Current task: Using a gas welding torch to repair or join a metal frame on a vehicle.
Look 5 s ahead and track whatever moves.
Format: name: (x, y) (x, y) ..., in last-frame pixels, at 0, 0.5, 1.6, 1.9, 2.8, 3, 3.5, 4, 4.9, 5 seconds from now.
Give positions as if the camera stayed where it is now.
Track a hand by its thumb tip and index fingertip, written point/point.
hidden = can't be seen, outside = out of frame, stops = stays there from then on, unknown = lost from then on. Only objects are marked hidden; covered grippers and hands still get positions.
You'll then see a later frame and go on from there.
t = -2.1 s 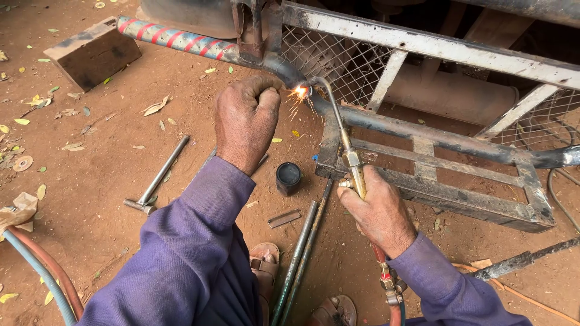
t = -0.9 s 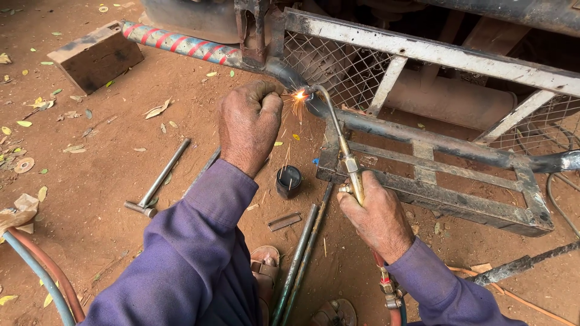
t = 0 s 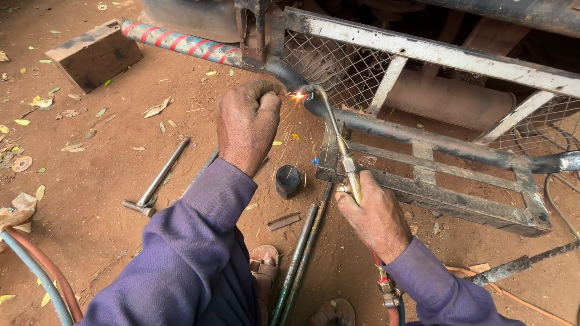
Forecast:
brass gas welding torch: (348, 165) (346, 165) (344, 165) (344, 165) (344, 166) (342, 166) (344, 167) (395, 161) (370, 186) (369, 184)
left hand: (270, 96)/(274, 87) (270, 95)/(275, 87) (270, 95)/(274, 86) (270, 95)/(275, 86) (269, 94)/(274, 86) (269, 95)/(273, 86) (271, 95)/(277, 89) (338, 169)/(341, 155) (367, 154)/(360, 166) (370, 150)/(360, 165)
right hand: (341, 195)/(357, 194) (338, 194)/(356, 192) (338, 195)/(356, 191) (339, 194)/(356, 188) (339, 197)/(356, 192) (338, 195)/(354, 191) (341, 196)/(356, 190) (372, 192)/(371, 181) (349, 208)/(361, 184) (348, 206)/(360, 183)

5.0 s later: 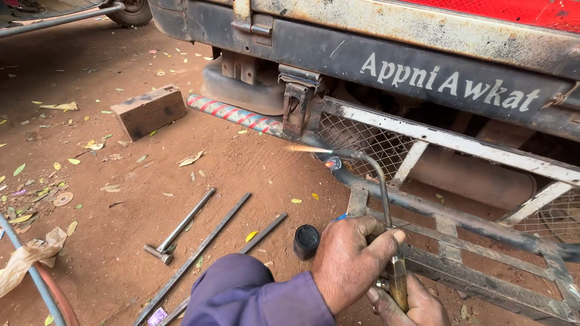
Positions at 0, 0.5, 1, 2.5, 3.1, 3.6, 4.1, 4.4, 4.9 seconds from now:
brass gas welding torch: (395, 265) (394, 255) (347, 207) (331, 196) (324, 239) (337, 250) (330, 253) (327, 250) (332, 209)
left hand: (400, 238)/(389, 250) (392, 221)/(381, 236) (294, 153)/(305, 156) (285, 160)/(283, 161) (285, 158)/(287, 162) (286, 159)/(289, 163) (287, 159)/(289, 166) (287, 157)/(289, 165) (285, 157)/(287, 161)
right hand: (374, 286)/(385, 262) (369, 279)/(381, 251) (326, 227)/(330, 234) (307, 214)/(313, 209) (303, 253)/(313, 255) (313, 262)/(325, 256) (308, 266)/(316, 266) (305, 265)/(313, 264) (310, 223)/(316, 219)

